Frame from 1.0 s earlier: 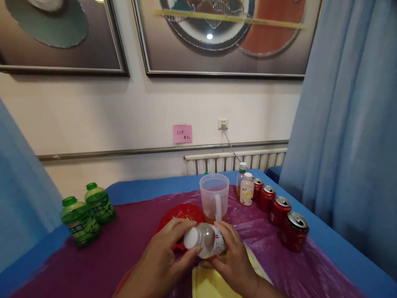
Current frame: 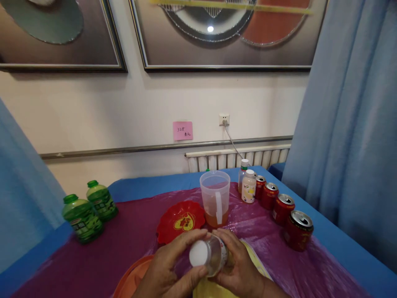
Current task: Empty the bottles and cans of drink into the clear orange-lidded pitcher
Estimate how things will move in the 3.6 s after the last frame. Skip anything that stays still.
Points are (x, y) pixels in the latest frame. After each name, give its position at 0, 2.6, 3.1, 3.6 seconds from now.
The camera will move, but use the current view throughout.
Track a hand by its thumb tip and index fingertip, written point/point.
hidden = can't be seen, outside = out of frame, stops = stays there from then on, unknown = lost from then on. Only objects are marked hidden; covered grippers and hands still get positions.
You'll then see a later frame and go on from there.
clear bottle with pink fruit label: (214, 254) (44, 253) stops
white cap of pink-label bottle: (199, 253) (26, 233) stops
clear bottle with yellow fruit label: (249, 188) (243, 226) (235, 288) (233, 281)
white cap of yellow-label bottle: (250, 173) (242, 194) (218, 268) (213, 262)
right hand: (207, 280)/(215, 235) (244, 237)/(242, 215) outside/(222, 263) outside/(224, 263)

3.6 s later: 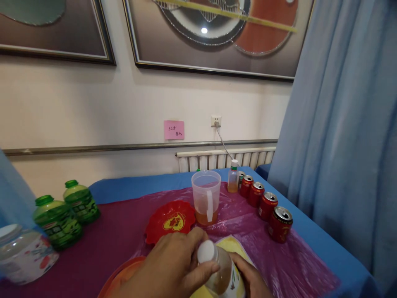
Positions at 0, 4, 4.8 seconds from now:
clear bottle with yellow fruit label: (222, 274) (219, 196) (210, 232)
white cap of yellow-label bottle: (207, 252) (160, 240) (194, 227)
left hand: (213, 269)/(205, 264) (171, 238)/(172, 219) (191, 251)/(199, 225)
right hand: outside/(214, 260) (221, 212)/(223, 187) (208, 254)/(216, 224)

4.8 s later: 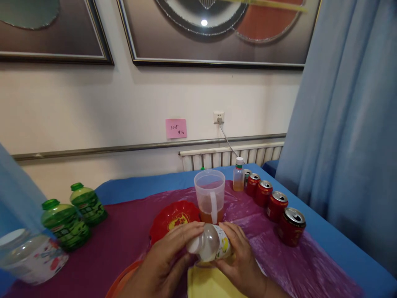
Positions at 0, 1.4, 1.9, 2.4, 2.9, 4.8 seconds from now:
clear bottle with yellow fruit label: (213, 243) (212, 240) (213, 243) (214, 246) (217, 251) hidden
white cap of yellow-label bottle: (193, 243) (185, 232) (194, 240) (197, 242) (204, 239) hidden
left hand: (194, 260)/(202, 231) (193, 230)/(184, 239) (196, 246)/(193, 239) (202, 255)/(205, 223) (208, 262)/(202, 215) unknown
right hand: (213, 258)/(221, 227) (221, 252)/(225, 226) (218, 255)/(223, 227) (213, 265)/(222, 230) (217, 283)/(216, 236) (234, 178)/(239, 178)

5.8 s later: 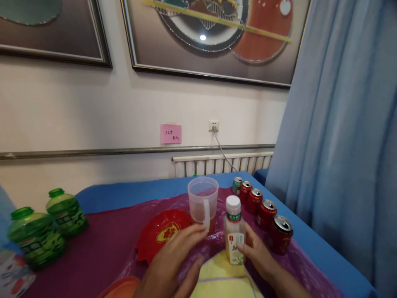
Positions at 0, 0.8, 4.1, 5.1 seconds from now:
slim tea bottle with green neck band: (234, 236) (250, 246) (219, 174) (176, 274)
white cap of slim tea bottle: (233, 204) (237, 220) (128, 295) (134, 281)
left hand: (202, 251)/(212, 225) (231, 227)/(225, 223) (163, 275)/(162, 252) (152, 272)/(156, 248)
right hand: (238, 246)/(231, 223) (243, 264)/(228, 232) (224, 182)/(227, 167) (198, 266)/(198, 235)

